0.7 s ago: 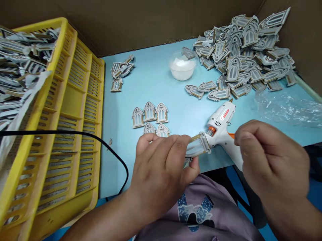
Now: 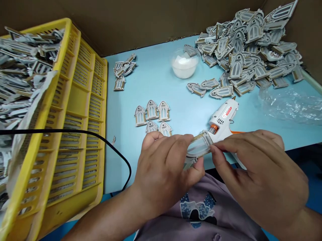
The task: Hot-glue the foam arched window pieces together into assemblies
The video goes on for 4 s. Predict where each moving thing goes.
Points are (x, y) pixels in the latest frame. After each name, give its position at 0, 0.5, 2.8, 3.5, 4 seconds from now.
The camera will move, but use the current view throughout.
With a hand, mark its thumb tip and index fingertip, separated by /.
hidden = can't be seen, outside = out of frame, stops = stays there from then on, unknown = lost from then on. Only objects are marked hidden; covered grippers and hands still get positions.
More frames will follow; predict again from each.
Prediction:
gray and gold foam arched window: (197, 147) (199, 154) (198, 169) (201, 175) (199, 175)
left hand: (199, 153)/(196, 140) (196, 162)/(201, 135) (185, 164)/(211, 156) (189, 169)/(215, 163) (188, 170)/(213, 159)
right hand: (215, 146)/(217, 150) (213, 173)/(207, 137) (247, 171)/(237, 149) (222, 171)/(210, 164) (225, 178)/(207, 167)

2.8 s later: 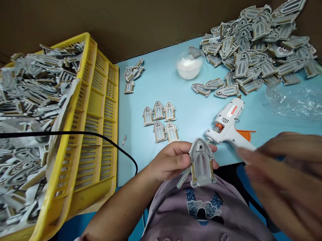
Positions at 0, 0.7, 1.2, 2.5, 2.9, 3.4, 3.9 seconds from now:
gray and gold foam arched window: (202, 163) (204, 169) (203, 168) (205, 173) (206, 171) stops
left hand: (190, 158)/(214, 152) (193, 162)/(218, 158) (192, 162)/(216, 155) (195, 169)/(221, 162) (199, 170)/(221, 159) (199, 171)/(222, 158) (201, 168)/(224, 163)
right hand: (249, 165)/(238, 144) (225, 165)/(213, 159) (228, 171)/(210, 161) (221, 169)/(213, 166) (225, 171)/(219, 174) (223, 171)/(213, 167) (225, 167)/(217, 169)

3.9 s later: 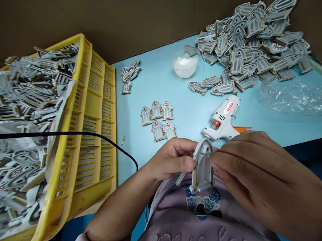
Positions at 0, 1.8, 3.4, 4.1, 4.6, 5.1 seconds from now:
gray and gold foam arched window: (203, 166) (202, 155) (202, 153) (206, 153) (201, 152) (201, 152)
left hand: (195, 163)/(219, 158) (190, 151)/(213, 142) (195, 165)/(205, 137) (200, 162)/(212, 137) (190, 147)/(212, 138) (189, 146)/(212, 138)
right hand: (220, 162)/(212, 164) (253, 156)/(250, 140) (255, 179)/(267, 206) (230, 195)/(235, 204) unknown

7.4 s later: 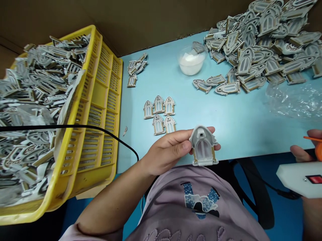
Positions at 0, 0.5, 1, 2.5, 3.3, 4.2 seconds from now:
white and orange hot glue gun: hidden (289, 125) (262, 123) (265, 122) stops
gray and gold foam arched window: (203, 146) (191, 139) (187, 139) (196, 160) (197, 177) (190, 160)
left hand: (194, 143)/(212, 132) (181, 134)/(196, 122) (176, 142)/(194, 121) (202, 197)/(198, 145) (205, 206)/(204, 164) (199, 193)/(197, 149)

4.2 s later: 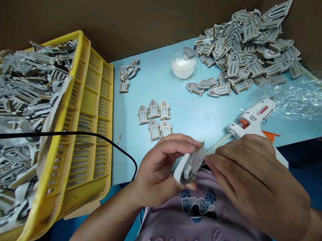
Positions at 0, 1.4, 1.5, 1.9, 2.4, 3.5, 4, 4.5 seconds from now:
gray and gold foam arched window: (191, 165) (199, 149) (203, 150) (212, 154) (204, 146) (202, 141) (202, 128) (205, 96)
left hand: (203, 198)/(198, 153) (198, 166)/(202, 129) (209, 171)/(210, 132) (218, 178)/(217, 138) (200, 160)/(203, 128) (191, 142)/(202, 122) (197, 124)/(205, 120) (200, 90)/(199, 88)
right hand: (217, 165)/(207, 161) (223, 163)/(217, 160) (222, 162)/(216, 163) (236, 159)/(236, 167) (246, 176)/(245, 181) (247, 168)/(259, 180) unknown

